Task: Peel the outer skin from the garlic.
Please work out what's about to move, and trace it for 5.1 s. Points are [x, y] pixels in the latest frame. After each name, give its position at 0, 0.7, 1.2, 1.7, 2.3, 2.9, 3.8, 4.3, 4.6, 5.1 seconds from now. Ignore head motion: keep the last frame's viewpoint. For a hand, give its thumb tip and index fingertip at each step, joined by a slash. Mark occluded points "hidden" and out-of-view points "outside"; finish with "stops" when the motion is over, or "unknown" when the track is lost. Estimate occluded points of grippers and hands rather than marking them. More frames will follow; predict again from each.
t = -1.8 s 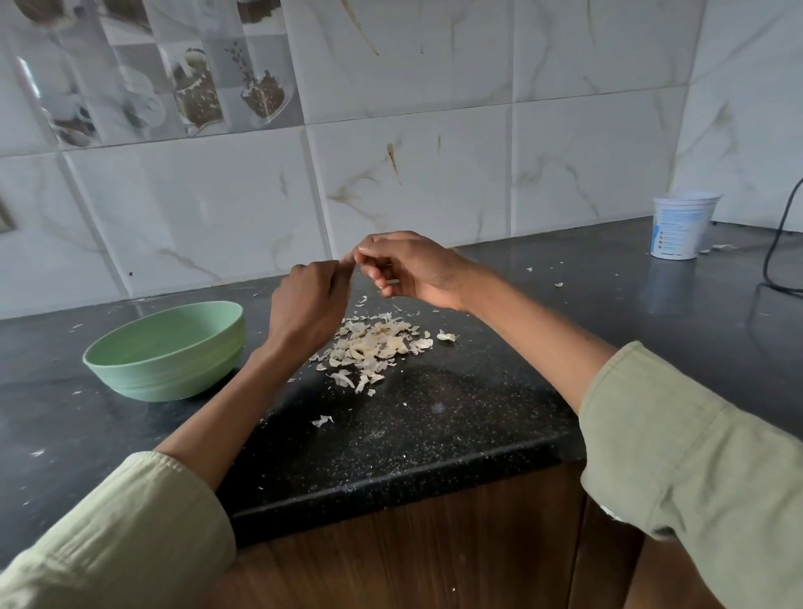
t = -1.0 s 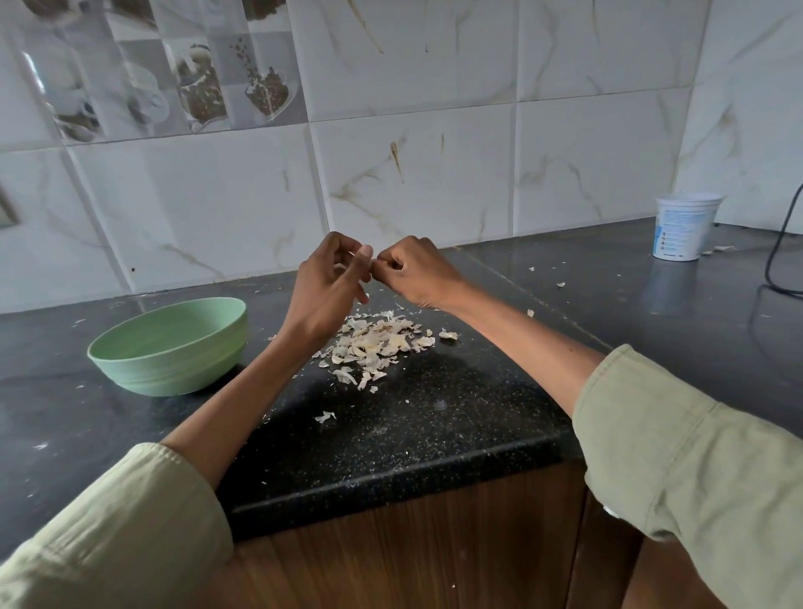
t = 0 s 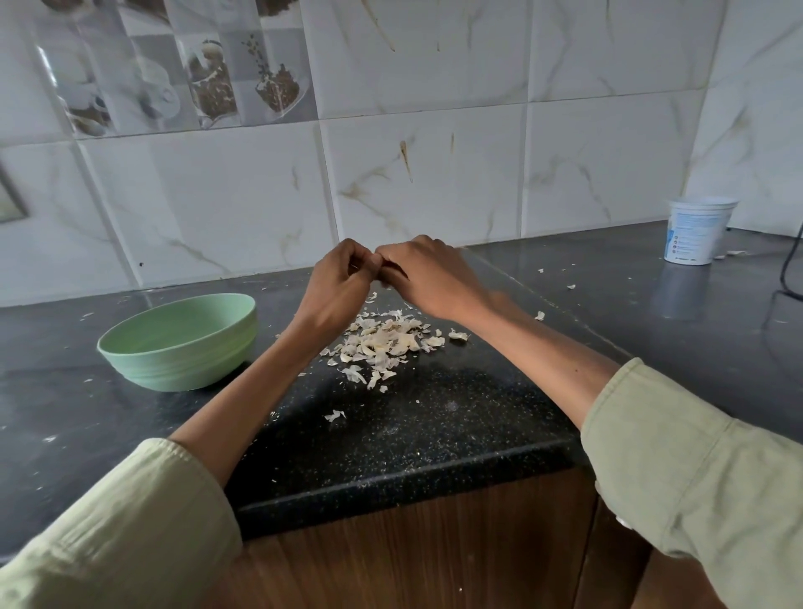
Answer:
small garlic clove: hidden hidden hidden [365, 320] [369, 307] [372, 298] [389, 298] [389, 276] [384, 262] [404, 272]
left hand: [378, 257]/[376, 267] [372, 263]/[373, 269] [342, 221]/[337, 244] [247, 234]/[239, 264] [262, 242]/[242, 265] [201, 355]/[195, 356] [358, 271]/[363, 281] [386, 283]/[380, 283] [382, 279]/[373, 277] [379, 290]/[382, 287]
right hand: [372, 267]/[388, 279] [388, 278]/[391, 303] [382, 275]/[377, 294] [364, 324]/[367, 320] [372, 315]/[372, 303] [375, 304]/[377, 294] [387, 306]/[389, 299] [397, 275]/[397, 269] [396, 272]/[386, 257] [404, 279]/[407, 272]

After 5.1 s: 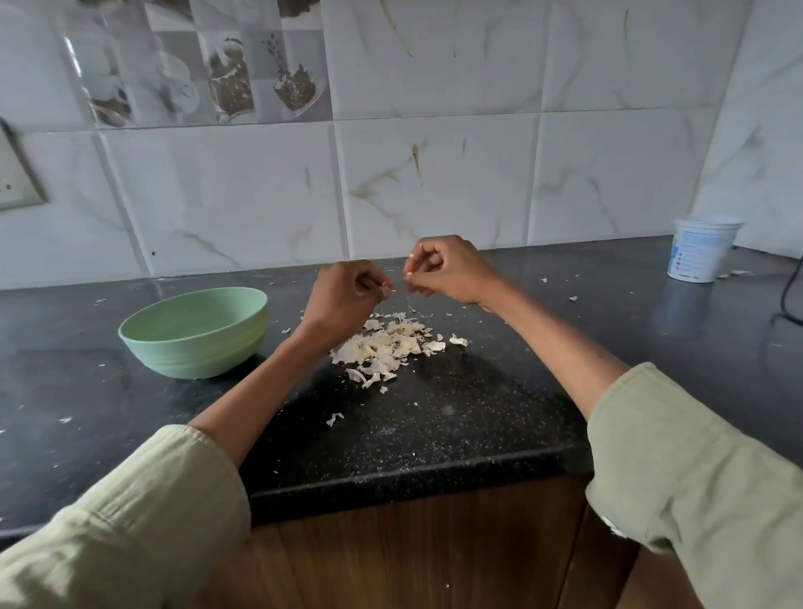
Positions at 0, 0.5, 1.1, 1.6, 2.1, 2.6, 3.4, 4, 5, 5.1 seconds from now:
small garlic clove: [409, 276] [424, 269] [387, 266] [384, 263] [383, 260] [384, 257] [384, 261] [388, 263] [380, 250] [380, 252]
left hand: [384, 293]/[388, 290] [375, 293]/[382, 294] [389, 273]/[383, 279] [383, 266]/[373, 265] [377, 261]/[376, 266] [382, 259]/[381, 272] [390, 266]/[383, 275] [388, 265]/[394, 277] [372, 244]/[381, 267] [370, 247]/[380, 267]
right hand: [409, 283]/[413, 276] [428, 273]/[428, 275] [392, 266]/[395, 267] [392, 266]/[391, 264] [388, 264]/[391, 257] [391, 258]/[387, 252] [391, 261]/[389, 264] [398, 262]/[395, 258] [388, 258]/[391, 251] [385, 258]/[388, 248]

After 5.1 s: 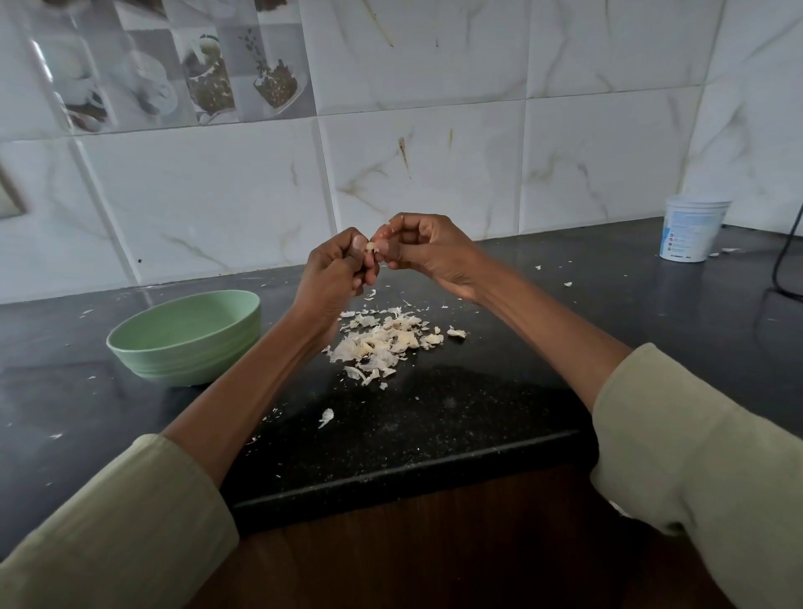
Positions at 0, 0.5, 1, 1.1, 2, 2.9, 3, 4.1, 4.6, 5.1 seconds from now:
small garlic clove: [371, 246] [369, 252] [392, 245] [393, 246] [375, 252] [373, 254] [370, 254] [366, 253] [371, 253] [373, 247]
left hand: [361, 242]/[373, 262] [360, 248]/[367, 273] [387, 271]/[387, 267] [390, 281]/[393, 281] [367, 248]/[370, 265] [365, 246]/[360, 255] [362, 244]/[358, 256] [350, 253]/[363, 264] [361, 253]/[363, 256] [376, 250]/[368, 249]
right hand: [378, 252]/[379, 243] [374, 257]/[381, 253] [393, 240]/[394, 236] [394, 245]/[394, 241] [382, 256]/[382, 253] [381, 261]/[382, 249] [374, 262]/[381, 251] [377, 259]/[377, 250] [377, 254]/[379, 255] [388, 243]/[381, 259]

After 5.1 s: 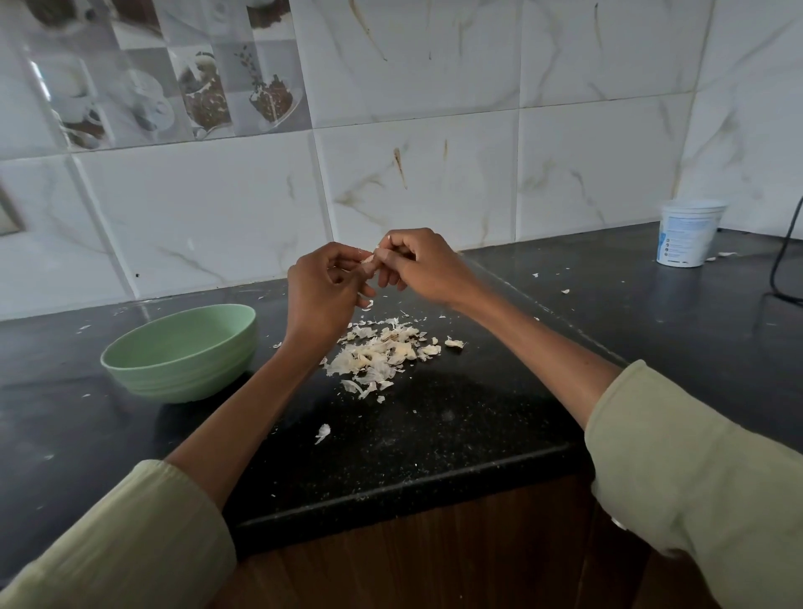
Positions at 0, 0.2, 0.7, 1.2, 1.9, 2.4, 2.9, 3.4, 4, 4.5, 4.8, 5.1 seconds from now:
left hand: [371, 262]/[364, 261] [362, 267]/[369, 273] [381, 286]/[381, 281] [380, 275]/[376, 276] [371, 263]/[373, 270] [365, 258]/[375, 270] [368, 253]/[376, 270] [352, 262]/[362, 274] [362, 260]/[367, 289] [354, 265]/[362, 289] [354, 266]/[362, 293] [354, 262]/[373, 284]
right hand: [384, 254]/[378, 271] [372, 252]/[382, 282] [375, 271]/[406, 296] [373, 255]/[405, 294] [375, 237]/[399, 281] [374, 235]/[399, 275] [369, 241]/[396, 274] [372, 233]/[382, 271] [370, 274]/[376, 267] [367, 278]/[375, 280] [366, 277]/[375, 285] [362, 265]/[380, 279]

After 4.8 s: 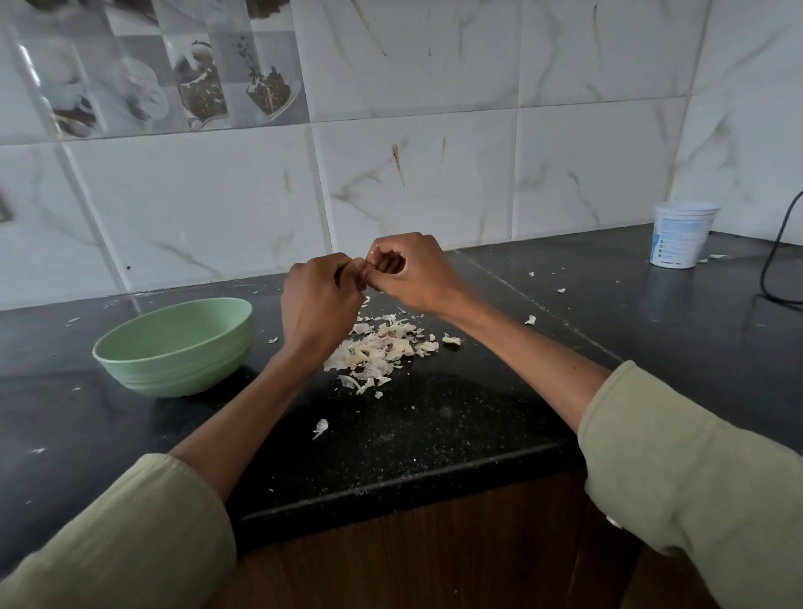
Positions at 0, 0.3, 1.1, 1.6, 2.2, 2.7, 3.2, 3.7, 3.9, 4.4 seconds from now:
right hand: [364, 273]/[373, 281] [360, 260]/[378, 274] [355, 262]/[370, 266] [362, 276]/[370, 265] [368, 277]/[375, 269] [369, 278]/[376, 270] [373, 275]/[378, 274] [381, 278]/[377, 275] [377, 278]/[378, 274] [374, 275]/[378, 271]

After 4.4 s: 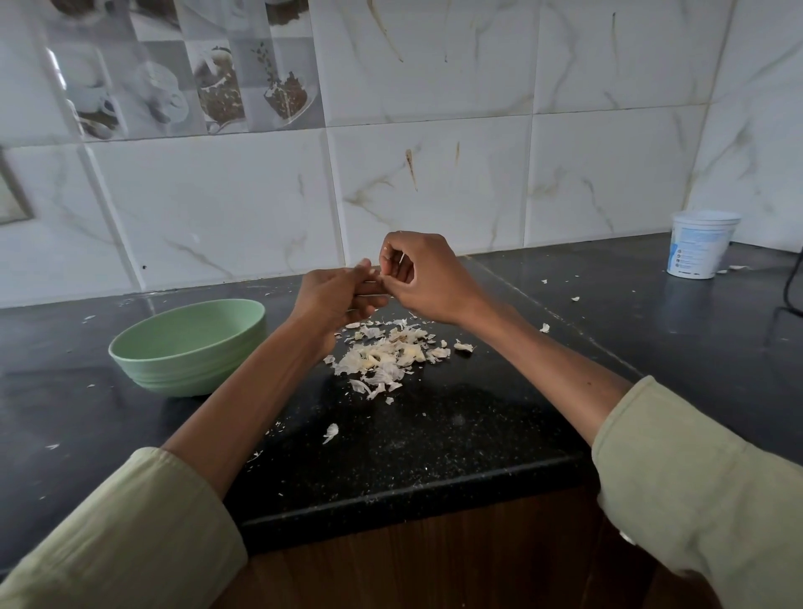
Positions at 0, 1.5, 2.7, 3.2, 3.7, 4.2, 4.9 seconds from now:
small garlic clove: hidden hidden hidden hidden hidden [420, 309] [388, 282]
left hand: [368, 264]/[376, 280] [298, 268]/[310, 281] [384, 292]/[383, 309] [375, 295]/[372, 320] [359, 282]/[365, 307] [357, 299]/[370, 308] [383, 286]/[381, 295]
right hand: [386, 279]/[391, 275] [393, 310]/[397, 302] [400, 316]/[393, 298] [385, 329]/[394, 320] [380, 305]/[381, 303] [420, 310]/[431, 308] [396, 282]/[406, 284]

